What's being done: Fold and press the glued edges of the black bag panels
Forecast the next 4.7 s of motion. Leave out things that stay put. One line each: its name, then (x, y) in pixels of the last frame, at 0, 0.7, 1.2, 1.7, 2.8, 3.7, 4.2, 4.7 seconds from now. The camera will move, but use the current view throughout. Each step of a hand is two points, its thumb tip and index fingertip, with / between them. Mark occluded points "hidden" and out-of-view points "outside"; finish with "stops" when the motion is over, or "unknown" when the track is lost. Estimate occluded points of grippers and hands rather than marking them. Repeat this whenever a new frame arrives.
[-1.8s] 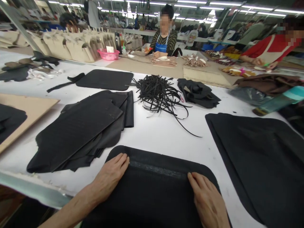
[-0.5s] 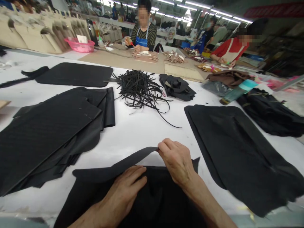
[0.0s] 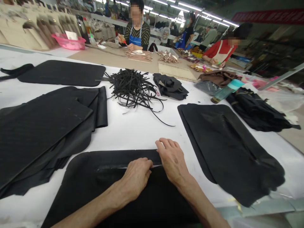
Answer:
black bag panel with slit: (124, 196) (129, 196) (128, 197) (127, 198) (128, 200) (136, 194) (135, 191) (131, 189)
left hand: (147, 171)/(151, 173) (109, 174)/(113, 174) (117, 169)/(121, 172) (118, 172)/(123, 175) (99, 186)/(115, 178) (105, 176)/(119, 172) (136, 180)/(148, 172) (156, 183)/(170, 168)
right hand: (160, 150)/(157, 147) (161, 169)/(157, 174) (145, 169)/(138, 170) (137, 171)/(133, 173) (152, 176)/(144, 171) (178, 172)/(170, 166) (177, 162)/(174, 166) (175, 162)/(175, 165)

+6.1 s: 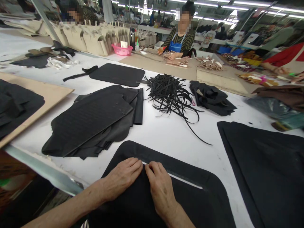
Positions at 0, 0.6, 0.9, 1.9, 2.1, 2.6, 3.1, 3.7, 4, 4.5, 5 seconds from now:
left hand: (135, 175)/(145, 168) (125, 167)/(136, 162) (123, 165)/(133, 162) (138, 160)/(142, 160) (139, 159)/(141, 160) (140, 156)/(142, 158) (141, 154)/(142, 158) (140, 153)/(140, 157) (143, 163)/(148, 165) (143, 170)/(154, 161) (147, 169)/(163, 165)
right hand: (151, 175)/(144, 168) (147, 175)/(137, 160) (148, 177)/(140, 162) (149, 162)/(148, 164) (149, 162)/(148, 162) (179, 172)/(176, 175) (184, 173)/(182, 178) (184, 172)/(183, 176) stops

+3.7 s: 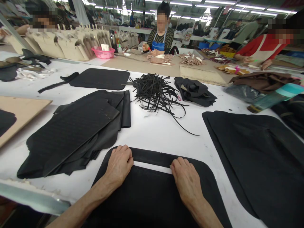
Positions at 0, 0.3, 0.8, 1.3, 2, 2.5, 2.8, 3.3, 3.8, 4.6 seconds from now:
black bag panel with slit: (150, 195) (153, 197) (154, 198) (155, 199) (153, 200) (151, 196) (152, 194) stops
left hand: (129, 156)/(131, 161) (134, 165)/(139, 166) (134, 173)/(145, 161) (139, 171)/(155, 163) (139, 172)/(150, 164) (153, 174)/(163, 168) (152, 176)/(163, 168) (158, 175)/(170, 167) (162, 175)/(176, 167) (169, 179)/(187, 171)
right hand: (175, 166)/(174, 171) (174, 165)/(174, 170) (175, 165)/(174, 170) (174, 165)/(173, 169) (173, 164)/(172, 168) (181, 170)/(179, 168) (187, 170)/(187, 173) (189, 165)/(187, 169) (189, 167)/(187, 169) (195, 169)/(194, 171)

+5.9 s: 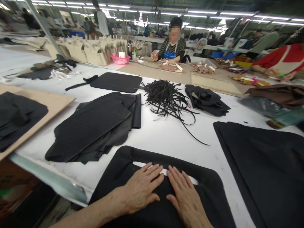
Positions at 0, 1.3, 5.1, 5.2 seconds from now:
black bag panel with slit: (159, 198) (144, 190) outside outside
black bag panel with glue strip: (90, 125) (90, 125) (128, 159) (132, 165)
left hand: (160, 202)/(164, 177) (136, 189)/(139, 174) (145, 174)/(149, 172) (155, 188)/(158, 180)
right hand: (169, 190)/(165, 173) (136, 157)/(138, 158) (153, 169)/(150, 158) (156, 165)/(152, 157)

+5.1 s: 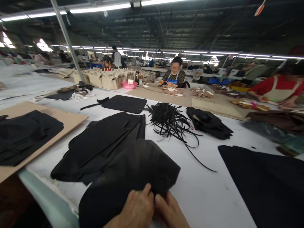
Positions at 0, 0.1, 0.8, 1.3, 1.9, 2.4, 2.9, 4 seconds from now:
black bag panel with glue strip: (131, 184) (134, 192) (165, 197) (164, 198) (162, 199) (168, 197) (171, 200) (157, 201)
left hand: (149, 202)/(152, 201) (160, 223)/(163, 213) (149, 169)/(152, 168) (154, 171)/(160, 164) (162, 179)/(165, 164) (163, 181)/(165, 162) (171, 199)/(164, 167) (149, 170)/(151, 171)
right hand: (158, 193)/(155, 181) (160, 189)/(156, 181) (185, 181)/(177, 176) (183, 176)/(178, 173) (176, 183)/(185, 171) (164, 180)/(164, 163) (179, 174)/(170, 173) (161, 177)/(160, 174)

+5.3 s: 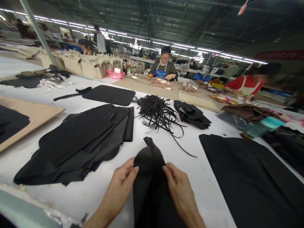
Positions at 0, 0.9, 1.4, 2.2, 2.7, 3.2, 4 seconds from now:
black bag panel with glue strip: (153, 193) (159, 200) (159, 205) (161, 211) outside outside outside
left hand: (142, 167)/(145, 155) (147, 166)/(150, 172) (112, 159)/(110, 157) (107, 195)/(106, 173) unknown
right hand: (164, 166)/(167, 179) (175, 162)/(167, 163) (215, 176)/(210, 178) outside/(229, 215) outside outside outside

